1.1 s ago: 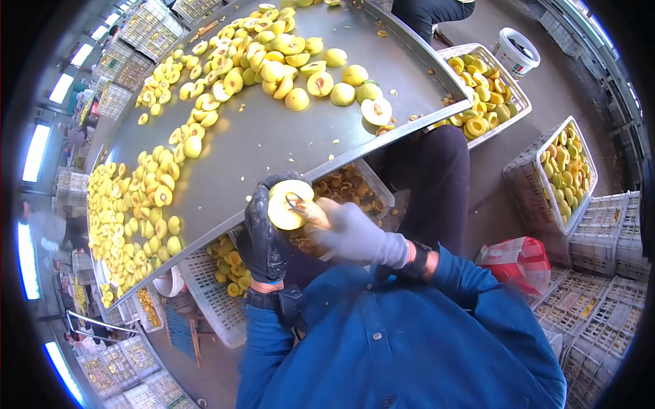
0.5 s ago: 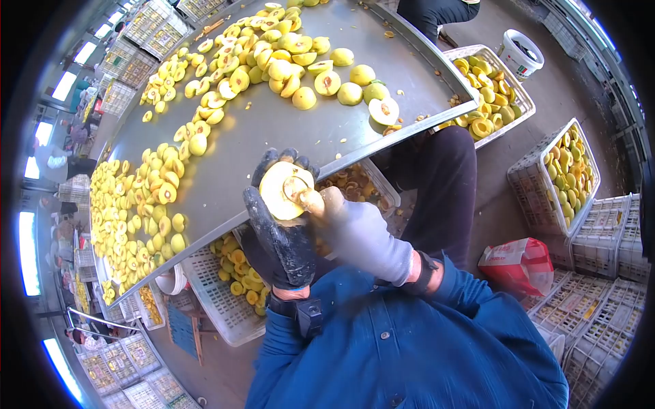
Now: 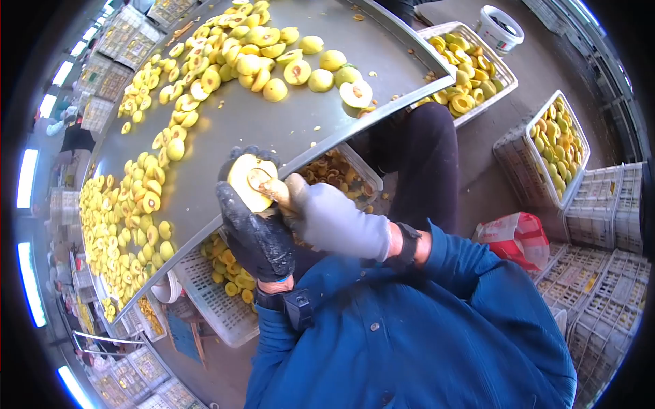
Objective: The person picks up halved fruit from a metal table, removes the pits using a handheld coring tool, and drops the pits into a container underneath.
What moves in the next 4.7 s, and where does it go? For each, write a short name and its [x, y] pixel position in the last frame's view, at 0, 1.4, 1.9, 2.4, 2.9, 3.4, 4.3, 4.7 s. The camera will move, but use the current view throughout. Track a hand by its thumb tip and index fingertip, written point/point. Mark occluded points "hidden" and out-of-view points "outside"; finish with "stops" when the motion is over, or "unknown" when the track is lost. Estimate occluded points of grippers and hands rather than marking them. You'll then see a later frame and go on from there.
yellow peach half: [252, 182] [265, 179] [257, 174] [268, 186] [257, 193] [260, 198] [262, 196] [252, 197]
wooden-handled coring tool: [276, 191] [283, 187] [274, 190] [287, 202] [279, 207] [282, 212] [287, 213] [279, 218]
left hand: [227, 191]/[239, 157] [231, 165]/[257, 156] [231, 170]/[238, 157] [248, 167]/[261, 159] [217, 184]/[246, 170] [231, 182]/[251, 174] [224, 191]/[253, 180] [218, 198]/[242, 176]
right hand: [288, 217]/[294, 198] [296, 210]/[297, 189] [285, 215]/[289, 199] [285, 223]/[295, 213] [283, 230]/[288, 223] [295, 241]/[296, 229] [299, 229]/[303, 213] [293, 236]/[291, 225]

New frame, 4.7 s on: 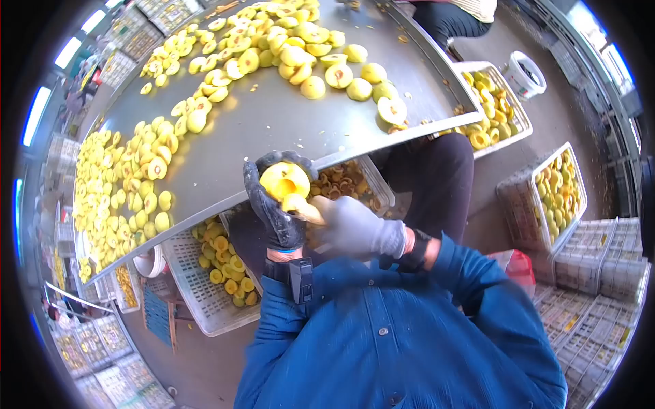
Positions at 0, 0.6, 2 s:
yellow peach half: [285, 182] [336, 179] [507, 162]
wooden-handled coring tool: [304, 210] [371, 175] [496, 222]
left hand: [249, 175]/[278, 159] [377, 147]/[382, 149] [506, 129]/[516, 151]
right hand: [315, 230]/[314, 219] [362, 174]/[346, 196] [484, 219]/[484, 217]

